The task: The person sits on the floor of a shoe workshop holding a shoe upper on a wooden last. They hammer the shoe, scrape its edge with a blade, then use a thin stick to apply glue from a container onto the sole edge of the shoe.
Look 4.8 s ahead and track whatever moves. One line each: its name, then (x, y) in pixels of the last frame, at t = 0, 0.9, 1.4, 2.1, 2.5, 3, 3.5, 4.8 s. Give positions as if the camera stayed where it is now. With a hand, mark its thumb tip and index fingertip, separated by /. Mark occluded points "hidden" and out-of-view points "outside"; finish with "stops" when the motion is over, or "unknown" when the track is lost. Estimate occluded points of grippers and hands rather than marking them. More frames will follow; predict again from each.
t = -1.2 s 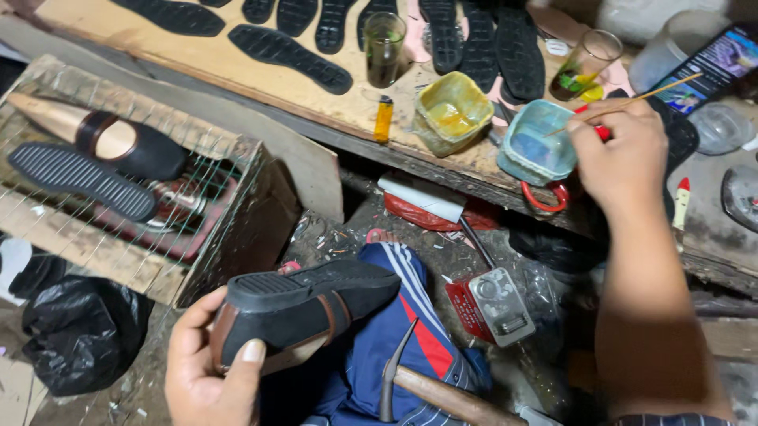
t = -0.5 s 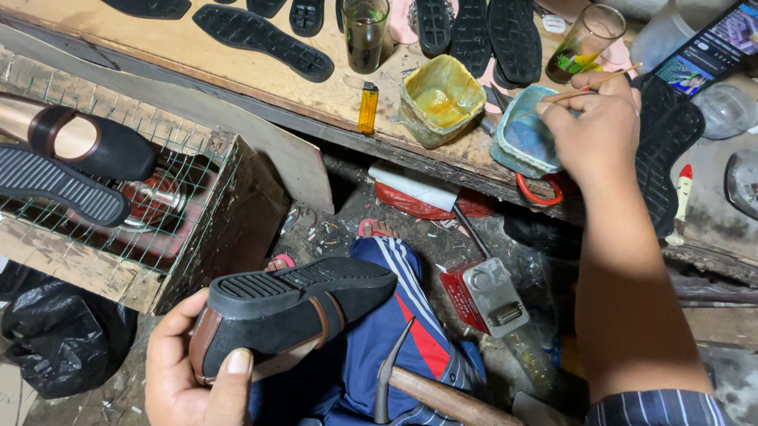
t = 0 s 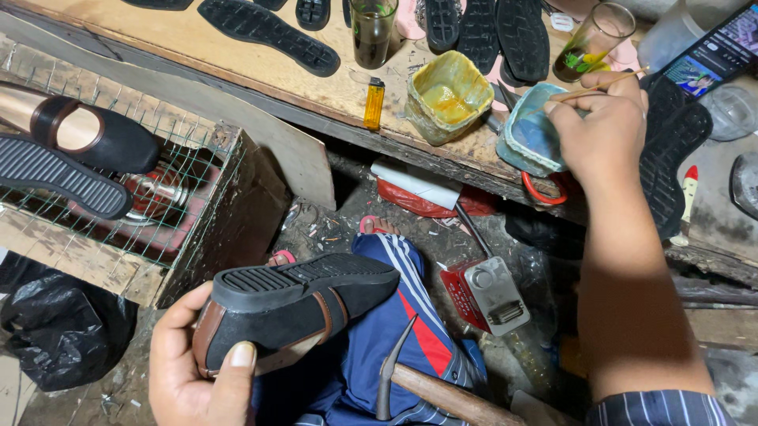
black and brown shoe on a wooden last, with sole attached: (294, 308) (289, 312) (258, 337) (223, 326) (221, 327) (230, 328) (232, 326) (293, 322)
thin wooden glue stick: (586, 97) (591, 123) (407, 301) (344, 320) (337, 327) (345, 347) (353, 342) (646, 102)
left hand: (245, 344)/(207, 291) (257, 341)/(213, 295) (240, 355)/(201, 322) (214, 338)/(176, 308) (211, 338)/(175, 307) (221, 339)/(185, 309) (224, 337)/(186, 307) (255, 345)/(210, 308)
right hand: (554, 113)/(563, 107) (602, 124)/(595, 126) (342, 319)/(348, 311) (260, 331)/(261, 317) (253, 336)/(256, 321) (259, 343)/(268, 329) (266, 341)/(270, 329) (576, 128)/(582, 119)

